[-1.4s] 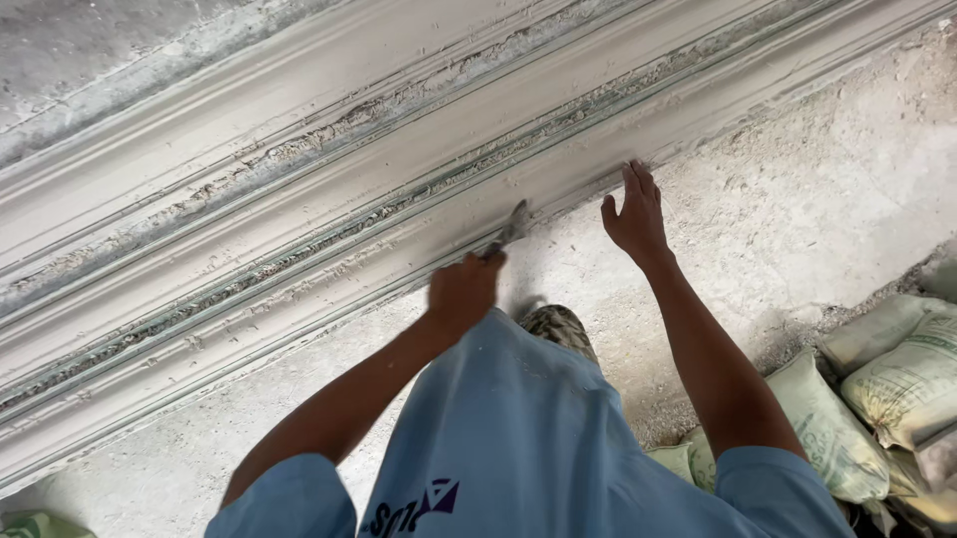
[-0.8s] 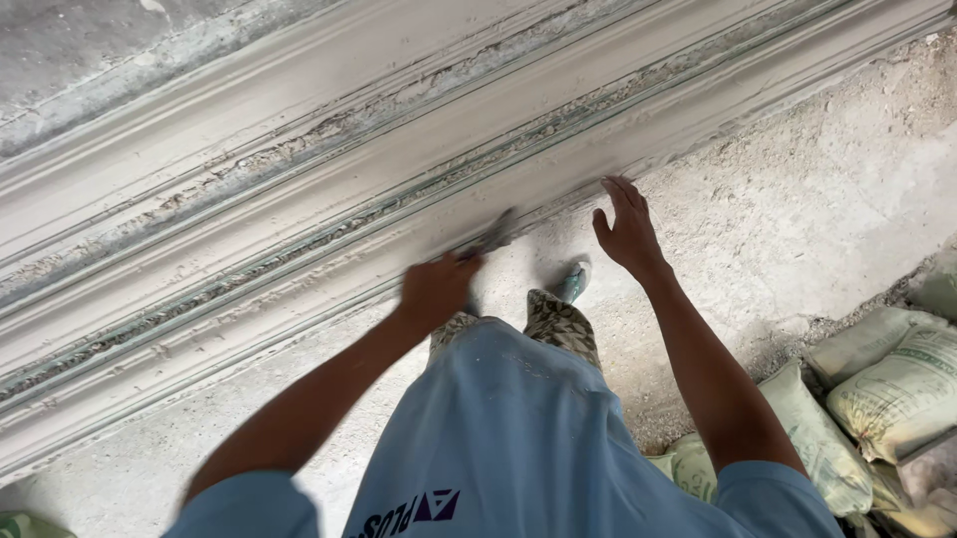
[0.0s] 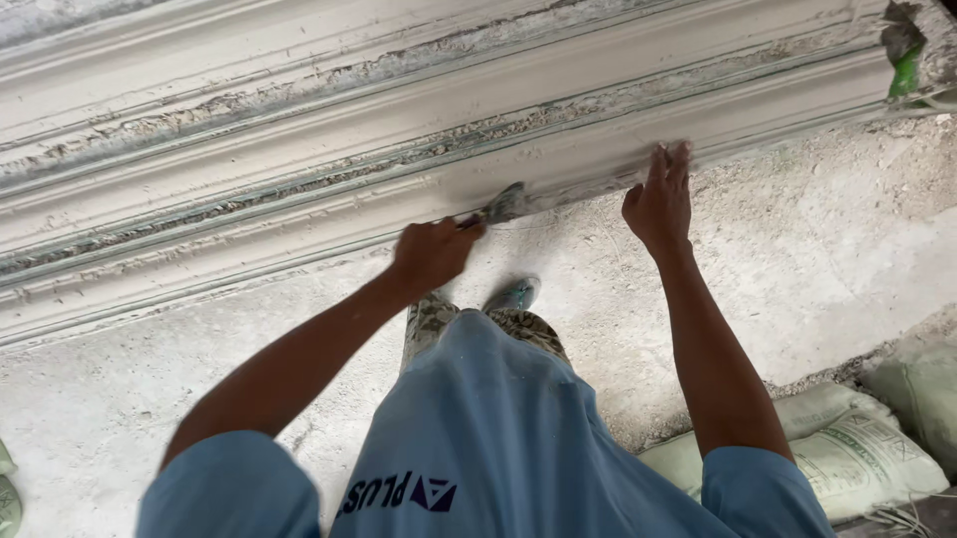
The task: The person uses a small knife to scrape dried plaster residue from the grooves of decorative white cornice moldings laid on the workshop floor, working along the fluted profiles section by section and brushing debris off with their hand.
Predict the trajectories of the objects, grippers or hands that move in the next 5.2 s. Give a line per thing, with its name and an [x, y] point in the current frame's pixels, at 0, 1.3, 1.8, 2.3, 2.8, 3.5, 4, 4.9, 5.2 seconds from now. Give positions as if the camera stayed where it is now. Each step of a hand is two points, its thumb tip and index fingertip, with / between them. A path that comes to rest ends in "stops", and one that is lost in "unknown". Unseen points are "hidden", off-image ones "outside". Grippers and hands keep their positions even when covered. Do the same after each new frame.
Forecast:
small scraper knife with purple handle: [490, 211] [523, 210] [589, 192] [583, 188] [624, 178] [688, 160] [748, 140] [862, 149] [605, 215]
left hand: [457, 246]/[472, 234] [517, 248]/[529, 228] [554, 231]/[561, 218] [571, 219]/[581, 208] [586, 212]/[597, 198] [653, 188]/[668, 176] [718, 171]/[727, 162] [835, 194]/[863, 153] [620, 204]/[622, 221]
right hand: [641, 182]/[665, 139] [667, 189]/[670, 155] [723, 174]/[757, 126] [735, 173]/[748, 134] [734, 176]/[748, 142] [732, 180]/[746, 147] [821, 140]/[874, 107] [800, 189]/[793, 174] [747, 231]/[740, 214]

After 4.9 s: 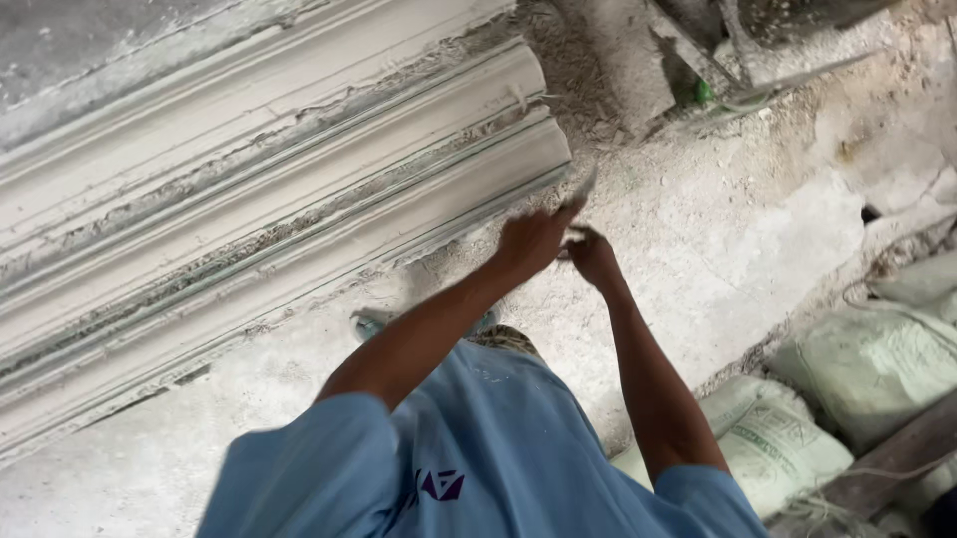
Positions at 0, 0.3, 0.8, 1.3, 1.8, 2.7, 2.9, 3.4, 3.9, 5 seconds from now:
small scraper knife with purple handle: [574, 199] [401, 290] [351, 319] [137, 486] outside outside outside outside outside outside
left hand: [567, 240]/[576, 202] [411, 278]/[421, 292] [348, 335]/[354, 321] [145, 488]/[150, 484] outside outside outside outside outside outside
right hand: [561, 233]/[561, 218] [535, 276]/[533, 259] [423, 327]/[428, 320] [197, 440]/[211, 429] outside outside outside outside outside outside

